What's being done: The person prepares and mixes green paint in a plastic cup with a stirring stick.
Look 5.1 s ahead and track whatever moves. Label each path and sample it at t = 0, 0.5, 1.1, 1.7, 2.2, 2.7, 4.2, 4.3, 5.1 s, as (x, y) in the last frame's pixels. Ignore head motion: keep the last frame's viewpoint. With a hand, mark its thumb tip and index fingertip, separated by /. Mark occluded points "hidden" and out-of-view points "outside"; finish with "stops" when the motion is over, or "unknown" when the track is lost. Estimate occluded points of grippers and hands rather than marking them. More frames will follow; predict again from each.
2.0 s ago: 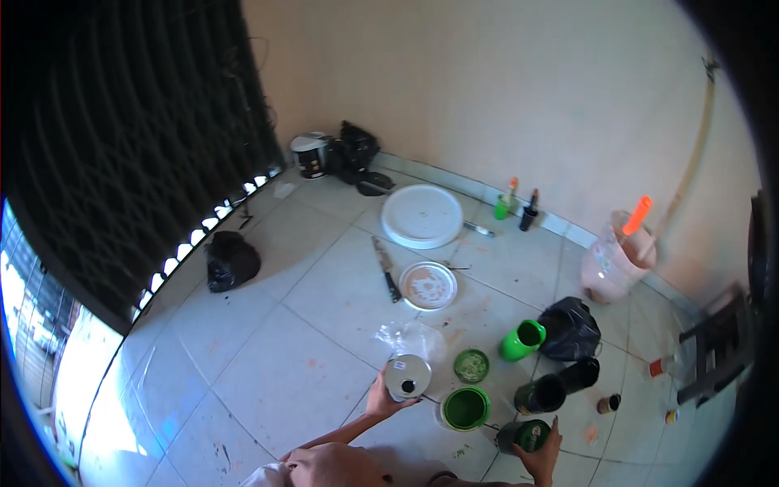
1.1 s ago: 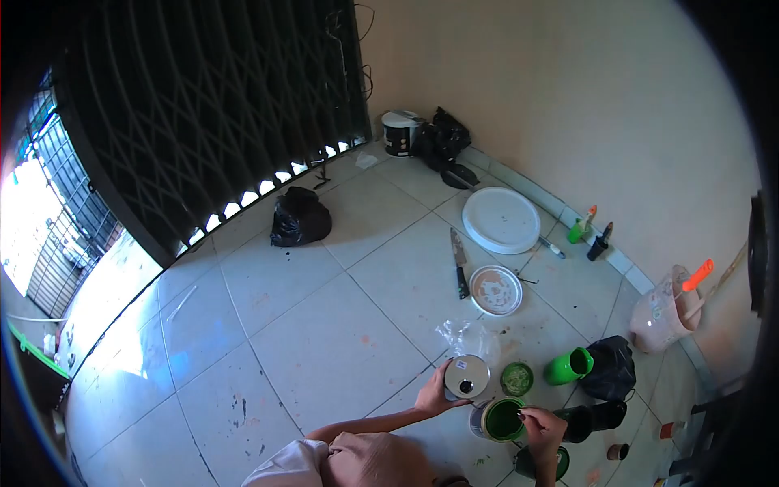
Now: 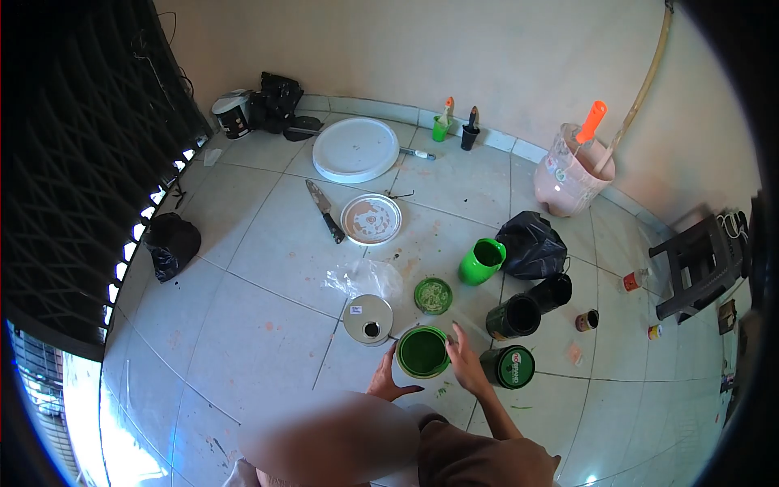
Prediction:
open can of green paint: (424, 352) (413, 367) stops
black cut plastic cup: (551, 292) (551, 292) (551, 292) (548, 294) (564, 297) (418, 351) (316, 312) stops
bent metal stirring rod: hidden hidden hidden (566, 265) (601, 259) (470, 319) (486, 317) (486, 320) (457, 327)
left hand: (421, 389)/(396, 343) (412, 391)/(390, 350) (403, 396)/(378, 353) (374, 394)/(371, 366) (424, 365)/(429, 328) (431, 369)/(411, 310) (336, 331)/(299, 302) (330, 330)/(289, 299) (375, 348)/(388, 318)
right hand: (447, 342)/(457, 323) (446, 391)/(440, 357) (501, 334)/(544, 290) (558, 268)/(563, 272) (592, 268)/(588, 266) (460, 338)/(458, 326) (569, 315)/(549, 324) (565, 314)/(546, 325) (529, 340)/(513, 344)

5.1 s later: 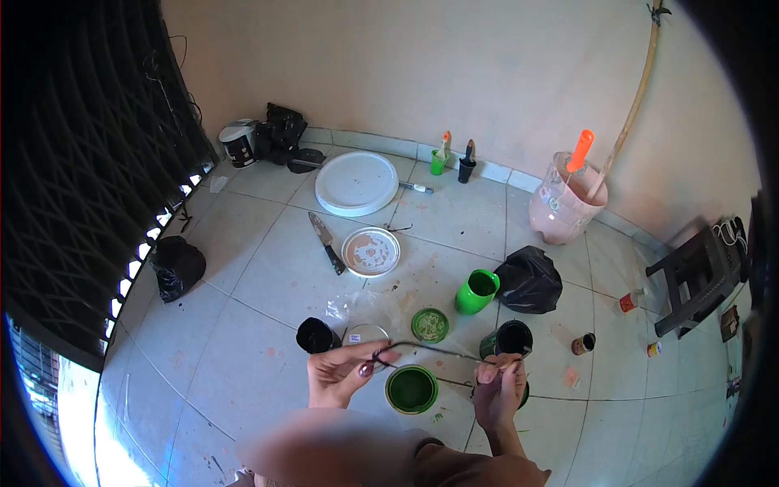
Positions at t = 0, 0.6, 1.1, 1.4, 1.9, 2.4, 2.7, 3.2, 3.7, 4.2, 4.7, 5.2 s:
bent metal stirring rod: (446, 352) (479, 331) (465, 329) (398, 338) (395, 329) (403, 347) (384, 336) (301, 298) (300, 309) (310, 312) (334, 309) (346, 315)
black plastic bag: (529, 280) (529, 280) (529, 280) (529, 280) (529, 280) (529, 280) (529, 280) (529, 280) (529, 280) (529, 280) (529, 280) (517, 290)
left hand: (369, 369)/(382, 343) (277, 330)/(394, 326) (387, 366)/(390, 365) (411, 364)/(412, 345) (371, 347)/(379, 336) (372, 359)/(387, 346) (359, 348)/(365, 338) (288, 319)/(288, 312) (288, 331)/(288, 323) (296, 333)/(298, 324) (316, 329)/(320, 318) (328, 338)/(332, 327)
right hand: (515, 363)/(500, 367) (523, 351)/(515, 353) (497, 357)/(488, 354) (436, 367)/(422, 363) (512, 343)/(515, 327) (496, 354)/(495, 340) (494, 358)/(490, 347) (414, 322)/(418, 317) (397, 312)/(405, 310) (401, 317)/(409, 308) (548, 290)/(572, 281) (518, 307)/(507, 299)

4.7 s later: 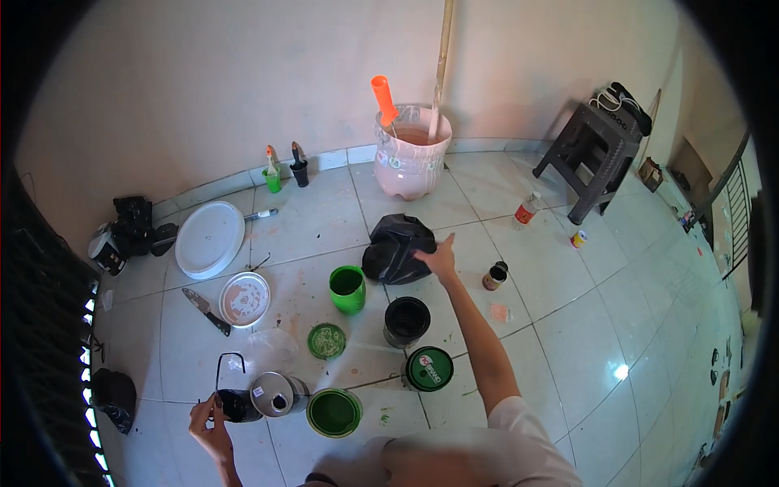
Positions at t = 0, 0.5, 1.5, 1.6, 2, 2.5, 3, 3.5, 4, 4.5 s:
bent metal stirring rod: (218, 379) (230, 379) (235, 379) (236, 379) (235, 380) (289, 390) (272, 399) (279, 404) (342, 386) (344, 409)
white piece of paper: hidden hidden (415, 264) (422, 258) (455, 248) (310, 361) (310, 390) (311, 406) (384, 391) (351, 409)
black plastic bag: (399, 250) (391, 265) (411, 257) (413, 254) (410, 271) stops
left hand: (214, 403)/(212, 393) (227, 406)/(224, 396) (232, 403)/(229, 395) (234, 403)/(230, 394) (229, 404)/(227, 395) (261, 407)/(270, 393) (248, 413)/(257, 398) (255, 417)/(263, 403) (264, 426)/(242, 407) (355, 431)/(306, 402)
right hand: (420, 250)/(443, 228) (397, 282)/(383, 281) (404, 271)/(407, 266) (410, 260)/(408, 253) (451, 245)/(451, 242) (314, 352)/(311, 353) (310, 378)/(315, 379) (314, 407)/(320, 401) (387, 389)/(397, 383) (360, 404)/(357, 399)

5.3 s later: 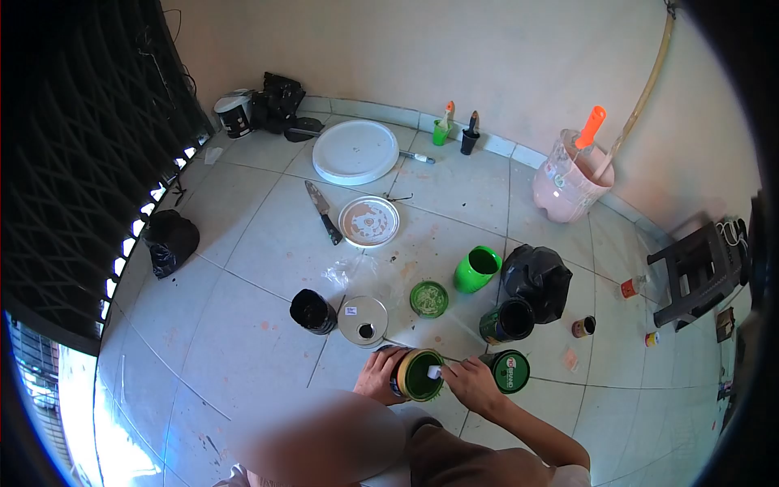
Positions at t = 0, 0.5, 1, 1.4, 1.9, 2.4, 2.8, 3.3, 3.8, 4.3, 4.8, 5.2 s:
open can of green paint: (417, 375) (412, 373) (412, 372) (413, 372) (414, 372) (415, 371) (416, 372) (415, 370) (414, 368) (419, 368) (424, 340) (407, 306)
bent metal stirring rod: (437, 371) (428, 383) (425, 365) (431, 367) (419, 378) (432, 377) (424, 383) (434, 369) (425, 366) (433, 380) (448, 335) (437, 314)
white piece of paper: (435, 371) (426, 383) (424, 365) (431, 367) (418, 378) (433, 378) (424, 384) (436, 370) (425, 366) (433, 381) (450, 334) (439, 314)
right hand: (451, 381)/(449, 378) (437, 382)/(435, 379) (435, 372)/(434, 370) (437, 369)/(439, 368) (427, 374)/(430, 375) (439, 373)/(441, 374) (433, 379)/(435, 380) (444, 368)/(446, 369) (434, 369)/(437, 369) (444, 377)/(446, 380) (471, 346)/(470, 343) (461, 323)/(461, 317)

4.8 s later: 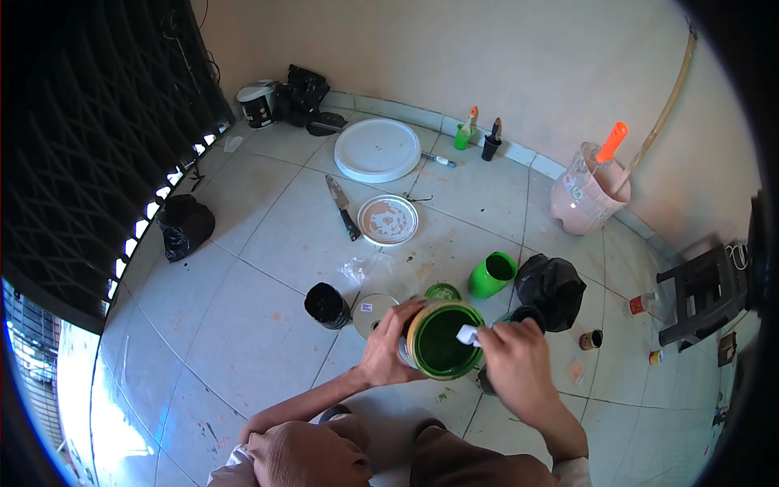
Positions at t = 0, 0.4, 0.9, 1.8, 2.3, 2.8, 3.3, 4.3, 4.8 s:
open can of green paint: (442, 340) (428, 305) (432, 318) (444, 339) (429, 376) (418, 379) (419, 380) (425, 372) (429, 368)
bent metal stirring rod: (467, 336) (459, 314) (433, 329) (469, 328) (448, 379) (422, 378) (436, 370) (428, 373) (451, 382)
white piece of paper: (469, 335) (461, 314) (433, 329) (470, 328) (448, 381) (421, 379) (436, 370) (428, 373) (451, 384)
left hand: (434, 370)/(422, 302) (423, 337)/(402, 267) (422, 344)/(410, 282) (431, 368)/(432, 300) (420, 405)/(423, 349) (417, 404)/(417, 353) (422, 405)/(400, 356) (421, 394)/(412, 349) (421, 392)/(414, 343)
right hand: (489, 348)/(488, 346) (482, 325)/(482, 319) (459, 336)/(460, 332) (493, 340)/(493, 337) (455, 379)/(456, 376) (428, 379)/(431, 379) (439, 373)/(442, 374) (436, 372)/(439, 372) (461, 381)/(458, 378)

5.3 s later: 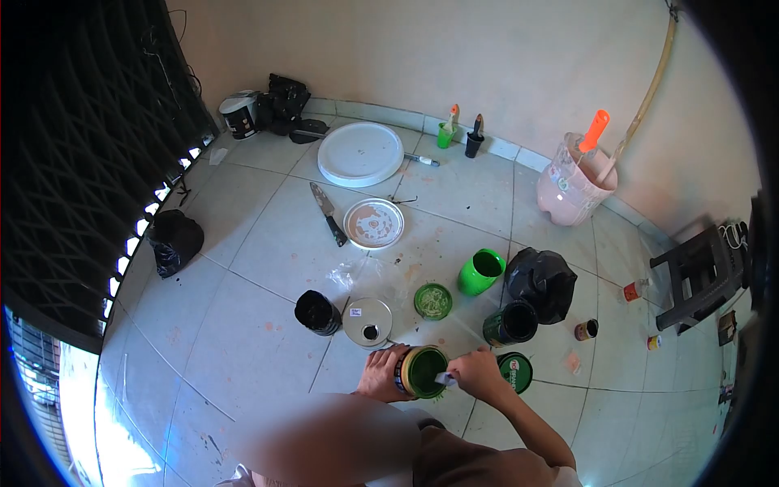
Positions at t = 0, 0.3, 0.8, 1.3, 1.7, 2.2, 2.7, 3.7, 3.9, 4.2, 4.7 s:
bent metal stirring rod: (444, 377) (438, 365) (441, 371) (430, 384) (427, 381) (422, 375) (429, 367) (436, 373) (421, 379) (426, 393) (432, 376)
white piece of paper: (444, 379) (438, 365) (441, 371) (430, 386) (427, 381) (422, 375) (429, 367) (437, 374) (421, 380) (426, 393) (432, 376)
right hand: (453, 373)/(452, 375) (444, 363)/(446, 366) (449, 372)/(449, 374) (437, 382)/(442, 386) (435, 377)/(438, 381) (430, 375)/(432, 378) (435, 368)/(438, 371) (443, 372)/(444, 374) (429, 380)/(432, 382) (434, 391)/(435, 394) (442, 381)/(441, 381)

